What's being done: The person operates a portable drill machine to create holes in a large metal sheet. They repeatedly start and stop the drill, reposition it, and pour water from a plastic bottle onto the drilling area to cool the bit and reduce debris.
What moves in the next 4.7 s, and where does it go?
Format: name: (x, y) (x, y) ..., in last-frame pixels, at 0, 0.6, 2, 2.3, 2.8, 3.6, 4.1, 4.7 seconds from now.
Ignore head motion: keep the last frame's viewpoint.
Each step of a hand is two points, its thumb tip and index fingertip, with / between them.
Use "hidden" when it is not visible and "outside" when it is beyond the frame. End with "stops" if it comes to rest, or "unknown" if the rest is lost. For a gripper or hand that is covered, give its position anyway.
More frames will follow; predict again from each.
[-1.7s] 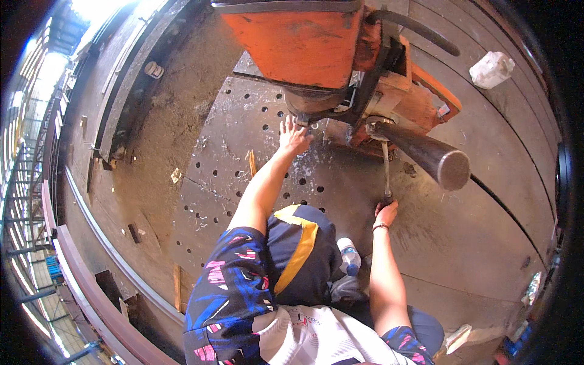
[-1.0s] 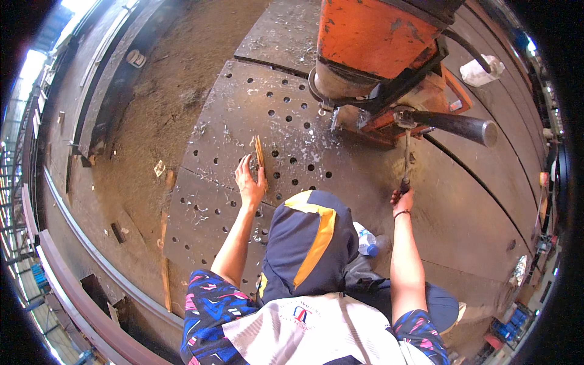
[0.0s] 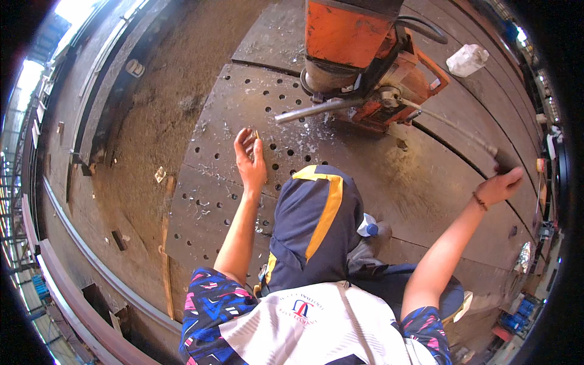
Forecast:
orange drill's three-spoke feed handle: (390, 98) (376, 111) (389, 97) (423, 111) (392, 106) (389, 109) (382, 100) hidden
short wooden stick: (256, 135) (256, 135) (260, 144) (315, 123) (278, 105) (283, 116) stops
left hand: (259, 141)/(247, 130) (261, 192)/(251, 181) (264, 164)/(255, 156) (288, 143)/(291, 129) (274, 124)/(274, 111) (312, 118)/(305, 104) (263, 153)/(254, 142) outside
right hand: (519, 168)/(512, 161) (326, 30)/(350, 17) (491, 92)/(481, 94) (457, 182)/(452, 177) (428, 177)/(420, 175) (428, 177)/(420, 176) (473, 180)/(465, 176) (394, 19)/outside

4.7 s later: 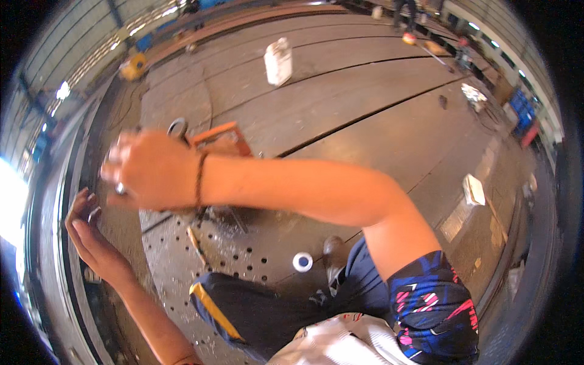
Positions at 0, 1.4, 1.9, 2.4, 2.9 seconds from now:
orange drill's three-spoke feed handle: hidden (223, 175) (221, 177) (210, 185) (204, 191)
plastic water bottle with blue cap: (302, 262) (282, 262) (257, 240) (266, 251) (271, 247)
left hand: (77, 220)/(85, 198) (149, 209)/(140, 215) (140, 195)/(127, 200) (144, 190)/(129, 192) (146, 189)/(130, 193)
right hand: (117, 199)/(115, 175) (288, 274)/(268, 267) (245, 248)/(243, 251) (268, 258)/(272, 255) (271, 247)/(274, 248)

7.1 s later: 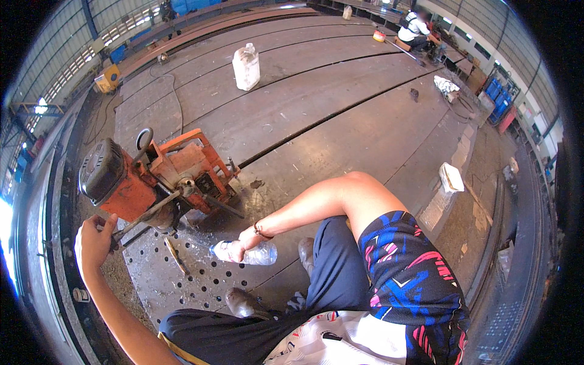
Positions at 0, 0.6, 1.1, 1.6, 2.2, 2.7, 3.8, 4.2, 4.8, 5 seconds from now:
left hand: (114, 214)/(107, 230) (114, 214)/(107, 229) (115, 216)/(108, 229) (118, 215)/(109, 229) (119, 215)/(111, 233) (86, 207)/(91, 216) (98, 215)/(95, 214) (112, 229)/(110, 218) (117, 223)/(111, 217) (116, 224)/(109, 217)

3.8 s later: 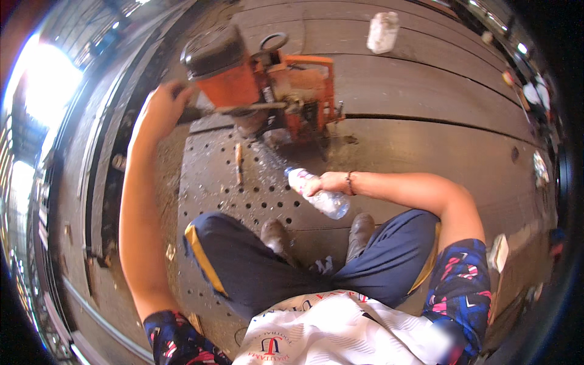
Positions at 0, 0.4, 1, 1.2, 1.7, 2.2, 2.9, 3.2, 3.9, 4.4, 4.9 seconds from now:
orange drill's three-spoke feed handle: (293, 106) (292, 106) (297, 106) (292, 106) (283, 109) (289, 104) (291, 106) (291, 106) (286, 109) (284, 109) (281, 108)
plastic water bottle with blue cap: (317, 192) (313, 191) (314, 191) (312, 191) (299, 171) (287, 194) (283, 203) (283, 203) (288, 205) (295, 208) (295, 208)
left hand: (194, 87)/(188, 87) (200, 107)/(202, 98) (211, 103)/(204, 97) (209, 104)/(203, 95) (220, 103)/(210, 97) (218, 100)/(206, 97) (217, 108)/(202, 115) (218, 110)/(200, 123) (219, 98)/(201, 105) (222, 121)/(199, 124) (216, 120)/(198, 119)
right hand: (308, 196)/(312, 199) (305, 198)/(310, 195) (304, 199)/(308, 197) (305, 198)/(306, 195) (295, 177)/(294, 170) (279, 190)/(281, 193) (279, 206)/(284, 206) (276, 205)/(280, 205) (277, 210)/(284, 210) (287, 210)/(290, 211) (289, 211)/(289, 211)

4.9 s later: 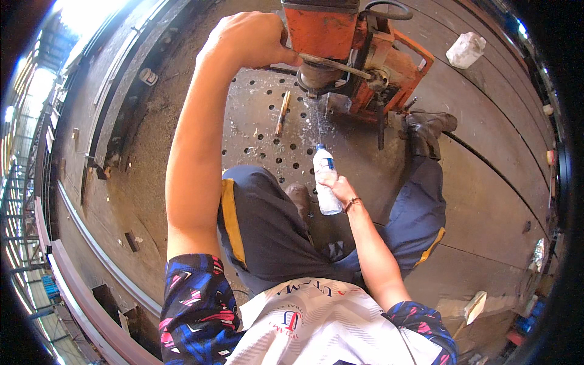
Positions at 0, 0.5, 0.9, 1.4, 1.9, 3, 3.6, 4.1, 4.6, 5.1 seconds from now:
left hand: (296, 59)/(271, 49) (298, 59)/(273, 48) (297, 62)/(270, 50) (309, 39)/(281, 40) outside (271, 8)/(277, 18) (270, 9)/(275, 18) (266, 10)/(274, 18) (265, 12)/(271, 19) outside/(277, 8)

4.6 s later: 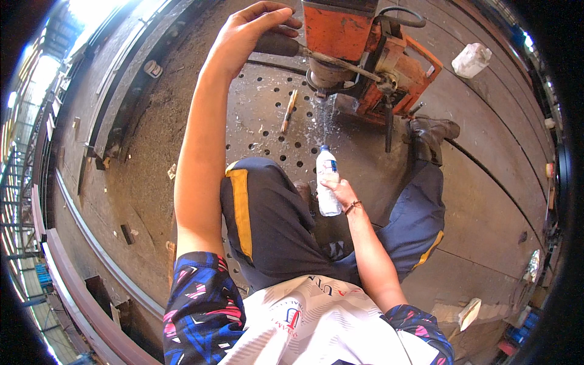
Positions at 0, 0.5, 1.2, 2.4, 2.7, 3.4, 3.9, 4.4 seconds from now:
plastic water bottle with blue cap: (328, 182) (328, 180) (327, 182) (320, 169) (318, 166) (311, 164) stops
left hand: (289, 6)/(292, 15) outside/(299, 4) (315, 3)/(300, 8) (319, 35)/(318, 27) (314, 39)/(298, 27) (307, 56)/(285, 51) (308, 54)/(284, 52) (304, 54)/(281, 54)
right hand: (322, 182)/(320, 181) (322, 180)/(321, 179) (322, 182)/(321, 178) (330, 161)/(332, 161) (311, 165)/(316, 168) (298, 164)/(308, 166) stops

